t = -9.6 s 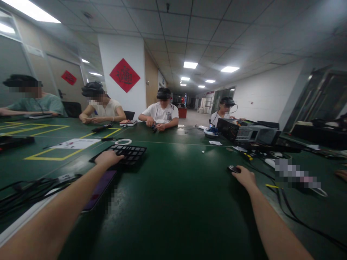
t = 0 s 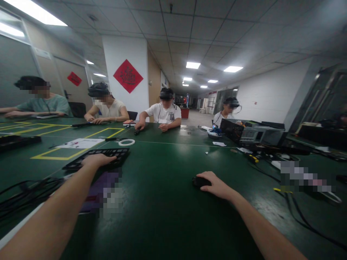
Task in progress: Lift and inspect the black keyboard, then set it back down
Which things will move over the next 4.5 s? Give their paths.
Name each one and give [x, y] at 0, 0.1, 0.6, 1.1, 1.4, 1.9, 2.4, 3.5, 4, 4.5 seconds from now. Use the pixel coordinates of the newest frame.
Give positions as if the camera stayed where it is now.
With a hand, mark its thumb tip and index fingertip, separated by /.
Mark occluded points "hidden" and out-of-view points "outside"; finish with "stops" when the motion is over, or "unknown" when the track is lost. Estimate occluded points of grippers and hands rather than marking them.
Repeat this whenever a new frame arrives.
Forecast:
black keyboard: [99, 158] [100, 157] [102, 158] [102, 158] [102, 158] [103, 157] [108, 157] [199, 176] [200, 178] [203, 181]
black computer mouse: [202, 182] [202, 182] [218, 166] [240, 171] [239, 172] [238, 172] [238, 172] hidden hidden hidden
left hand: [119, 156]/[109, 158] [119, 156]/[102, 159] [167, 166]/[167, 164] [191, 201]/[192, 198] [156, 160]/[153, 162] [111, 155]/[99, 156] [114, 152]/[104, 156] [192, 179]/[188, 168] [192, 182]/[189, 169] [188, 175]/[186, 167]
right hand: [202, 189]/[197, 177] [202, 190]/[197, 175] [217, 173]/[214, 163] [238, 172]/[240, 166] [238, 174]/[238, 170] [237, 174]/[238, 169] [237, 173]/[237, 168] [198, 183]/[194, 175] unknown

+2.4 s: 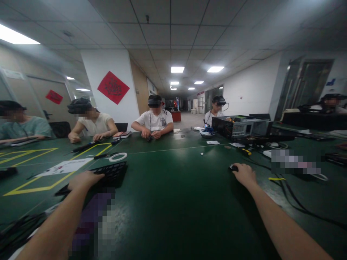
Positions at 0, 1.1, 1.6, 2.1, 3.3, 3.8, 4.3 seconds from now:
black keyboard: [97, 178] [194, 183] [195, 184] [199, 186] stops
left hand: [105, 171]/[94, 176] [189, 185]/[184, 174] [190, 188]/[186, 175] [185, 181]/[182, 174] [185, 192]/[187, 193] [188, 182]/[184, 187] [185, 185]/[187, 186]
right hand: [234, 169]/[232, 165] [197, 188]/[191, 181] unknown

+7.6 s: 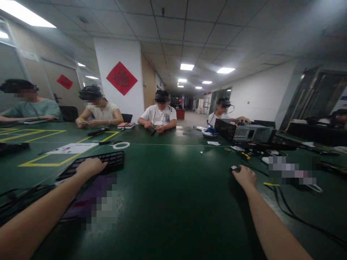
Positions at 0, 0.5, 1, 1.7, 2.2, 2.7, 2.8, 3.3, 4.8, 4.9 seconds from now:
black keyboard: [93, 165] hidden hidden [188, 169] [196, 178] stops
right hand: [234, 170]/[239, 166] [234, 171]/[237, 168] [234, 171]/[236, 166] [196, 177]/[194, 164] [191, 177]/[188, 174] [192, 178]/[188, 175] [192, 180]/[189, 177] [193, 179]/[185, 174] [193, 182]/[189, 179] [193, 181]/[189, 179]

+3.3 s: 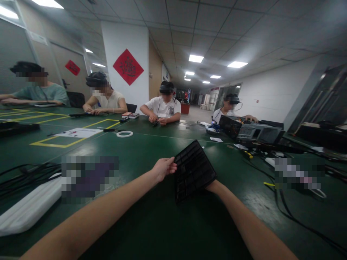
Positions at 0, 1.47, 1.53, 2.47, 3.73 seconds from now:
black keyboard: [194, 170] [195, 170] [195, 170] [195, 170] [103, 147]
left hand: [175, 158]/[174, 162] [183, 168]/[181, 169] [183, 169]/[184, 168] [180, 162]/[179, 163] [116, 143]/[105, 149]
right hand: [192, 171]/[185, 166] [192, 174]/[188, 171] [192, 173]/[188, 171] [195, 172]/[188, 167] [189, 182]/[186, 169]

